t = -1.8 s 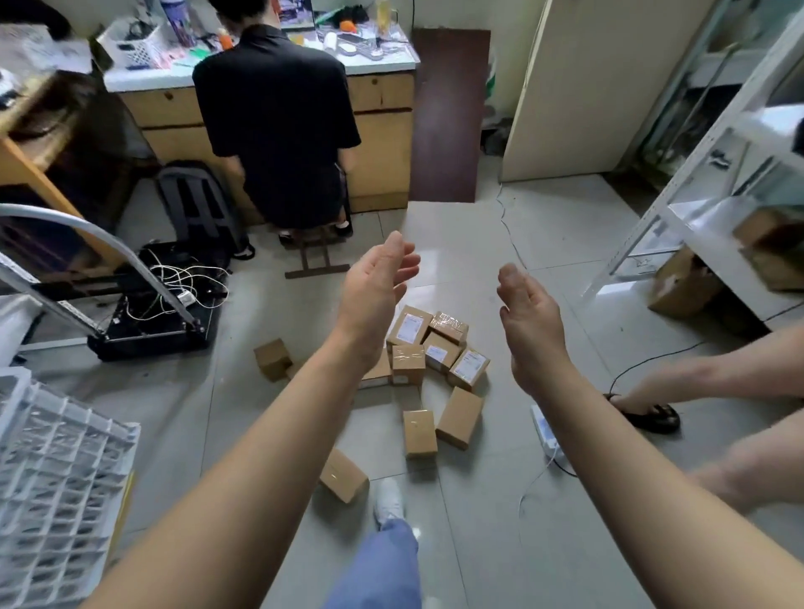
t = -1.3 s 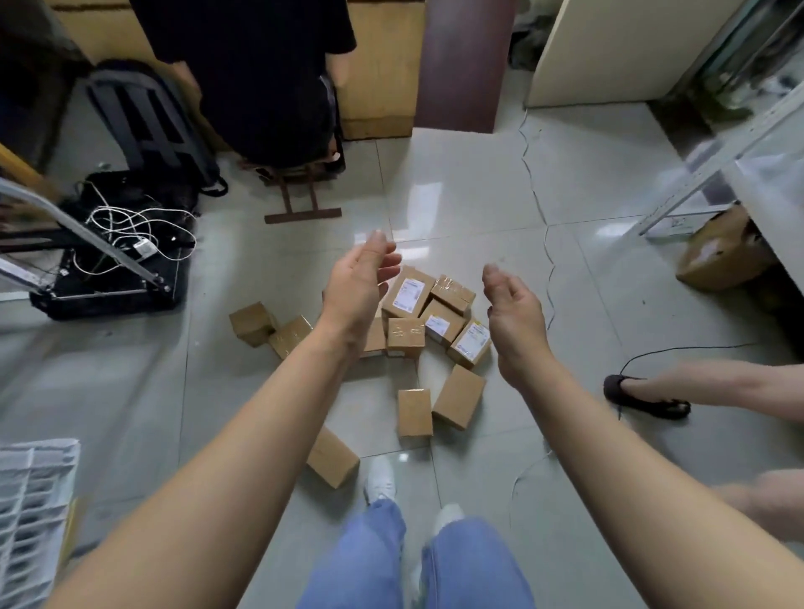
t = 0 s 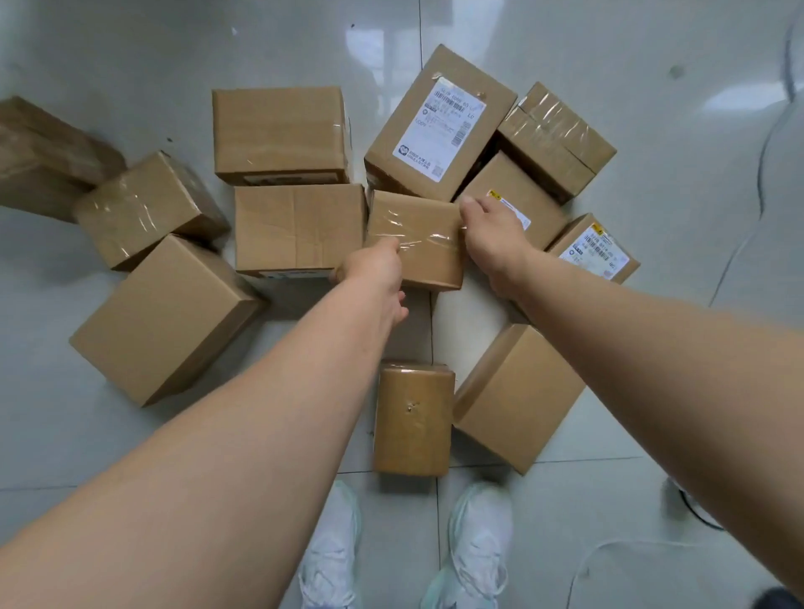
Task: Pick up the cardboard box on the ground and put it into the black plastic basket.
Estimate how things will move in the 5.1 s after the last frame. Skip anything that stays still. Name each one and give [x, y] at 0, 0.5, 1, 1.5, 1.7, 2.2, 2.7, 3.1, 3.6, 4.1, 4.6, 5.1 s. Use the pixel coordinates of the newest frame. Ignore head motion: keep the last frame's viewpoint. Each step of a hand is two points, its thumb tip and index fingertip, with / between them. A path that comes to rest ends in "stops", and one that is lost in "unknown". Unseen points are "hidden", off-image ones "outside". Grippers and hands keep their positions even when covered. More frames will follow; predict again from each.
cardboard box marked 2614: [416, 240] [386, 307] [406, 263] hidden hidden hidden hidden hidden hidden hidden hidden hidden
left hand: [397, 241]/[376, 263] [414, 279]/[296, 291] [336, 220]/[343, 236] unknown
right hand: [466, 197]/[454, 217] [413, 288]/[432, 276] [476, 200]/[469, 235] unknown

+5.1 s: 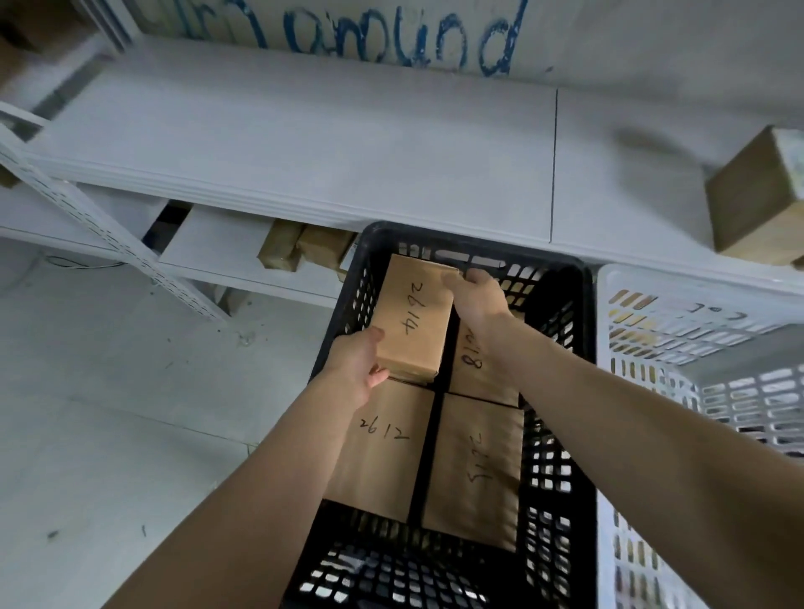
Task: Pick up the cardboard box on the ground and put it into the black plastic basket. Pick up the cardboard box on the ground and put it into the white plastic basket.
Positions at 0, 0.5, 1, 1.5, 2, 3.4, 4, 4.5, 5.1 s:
cardboard box marked 2614: [412, 316] [417, 348] stops
left hand: [384, 337]/[382, 338] [520, 222]/[508, 215] unknown
right hand: [448, 270]/[468, 265] [631, 185]/[607, 194] unknown

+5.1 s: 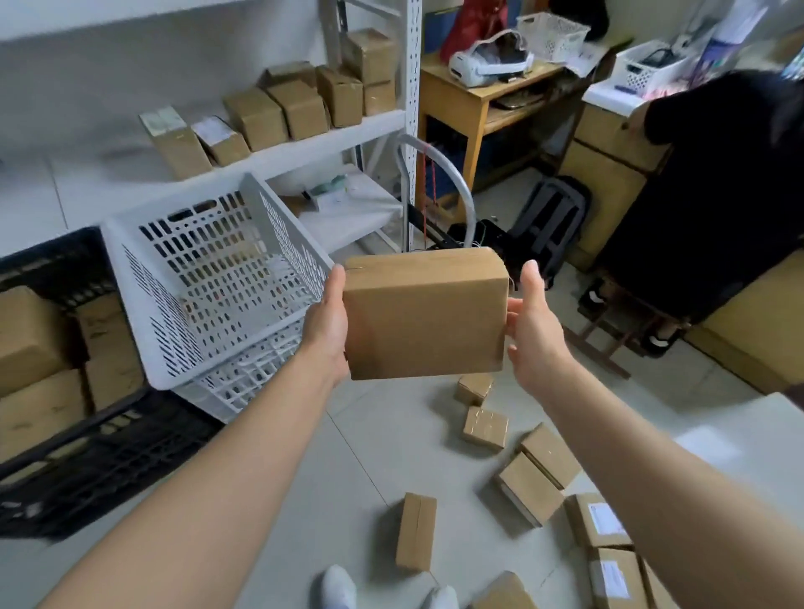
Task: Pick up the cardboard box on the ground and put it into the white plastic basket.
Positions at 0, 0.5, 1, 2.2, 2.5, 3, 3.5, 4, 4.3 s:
cardboard box with shipping label and handwriting: [425, 314] [197, 294] outside outside outside [41, 282] [52, 286] outside outside
left hand: [341, 263]/[358, 291] [135, 309]/[144, 280] outside outside outside [25, 282]/[26, 281] [33, 282]/[37, 289] outside outside/[12, 151]
right hand: [530, 264]/[483, 299] [315, 211]/[313, 251] [127, 232]/[137, 245] [15, 253]/[73, 262] [16, 255]/[72, 265] [76, 287]/[102, 290] [101, 290]/[117, 280] outside/[14, 199] [26, 155]/[51, 163]

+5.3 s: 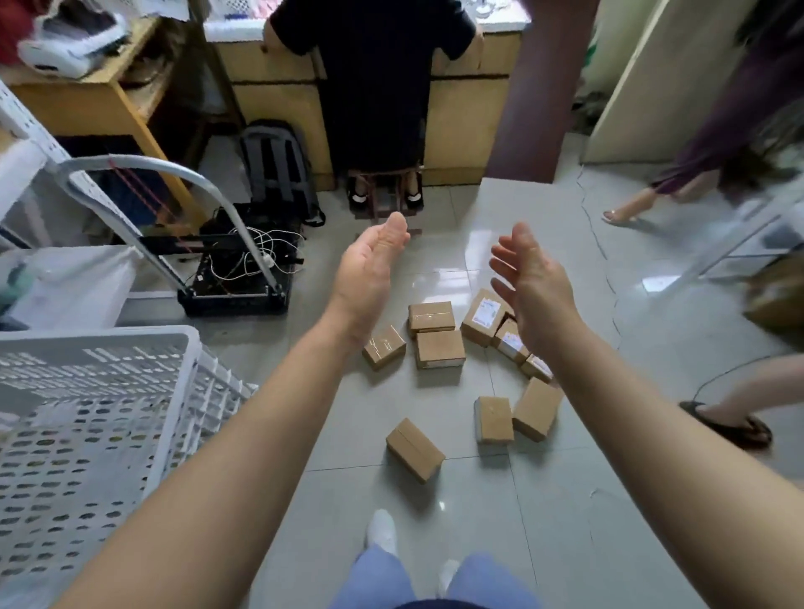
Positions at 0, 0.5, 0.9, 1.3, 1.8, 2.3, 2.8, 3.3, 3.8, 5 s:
creased taped cardboard box: [440, 348] [440, 348] [440, 348] [440, 348] [440, 346] [445, 331] [446, 249] [411, 219] [341, 270] outside
left hand: [397, 216]/[416, 230] [461, 186]/[472, 203] [449, 234]/[458, 246] [429, 304]/[432, 318] [423, 339]/[415, 349] [422, 320]/[426, 330] [400, 236]/[415, 249] [341, 177]/[353, 212] [239, 265]/[264, 281] outside
right hand: [514, 224]/[493, 241] [554, 202]/[536, 221] [511, 234]/[505, 256] [476, 308]/[475, 318] [458, 337]/[465, 346] [464, 318]/[467, 331] [486, 231]/[471, 248] [474, 157]/[444, 200] [385, 172]/[367, 214] outside

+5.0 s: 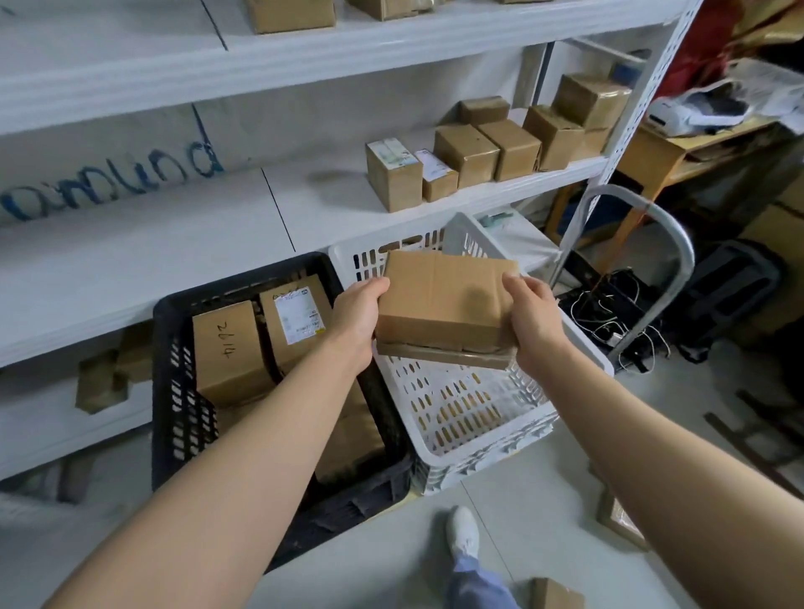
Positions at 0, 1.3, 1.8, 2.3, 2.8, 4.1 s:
creased taped cardboard box: [446, 308] [387, 315] [396, 332] stops
left hand: [385, 280]/[393, 283] [380, 311]/[378, 313] [384, 265]/[376, 268] [502, 195]/[507, 196] outside outside
right hand: [507, 273]/[514, 279] [407, 328]/[413, 333] [422, 274]/[420, 285] [552, 226]/[535, 239] outside outside

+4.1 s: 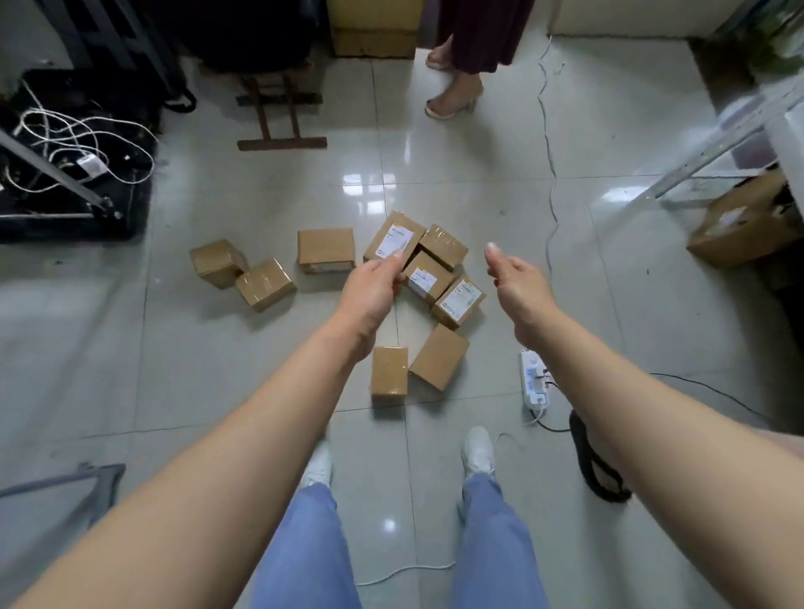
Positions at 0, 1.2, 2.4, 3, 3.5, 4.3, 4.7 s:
cardboard box with two small white labels: [440, 357] [439, 350] [137, 275] outside outside outside outside
left hand: [399, 252]/[409, 273] [416, 348]/[425, 353] outside outside unknown
right hand: [488, 244]/[478, 260] [451, 330]/[462, 331] [285, 72]/[275, 166] outside outside outside outside

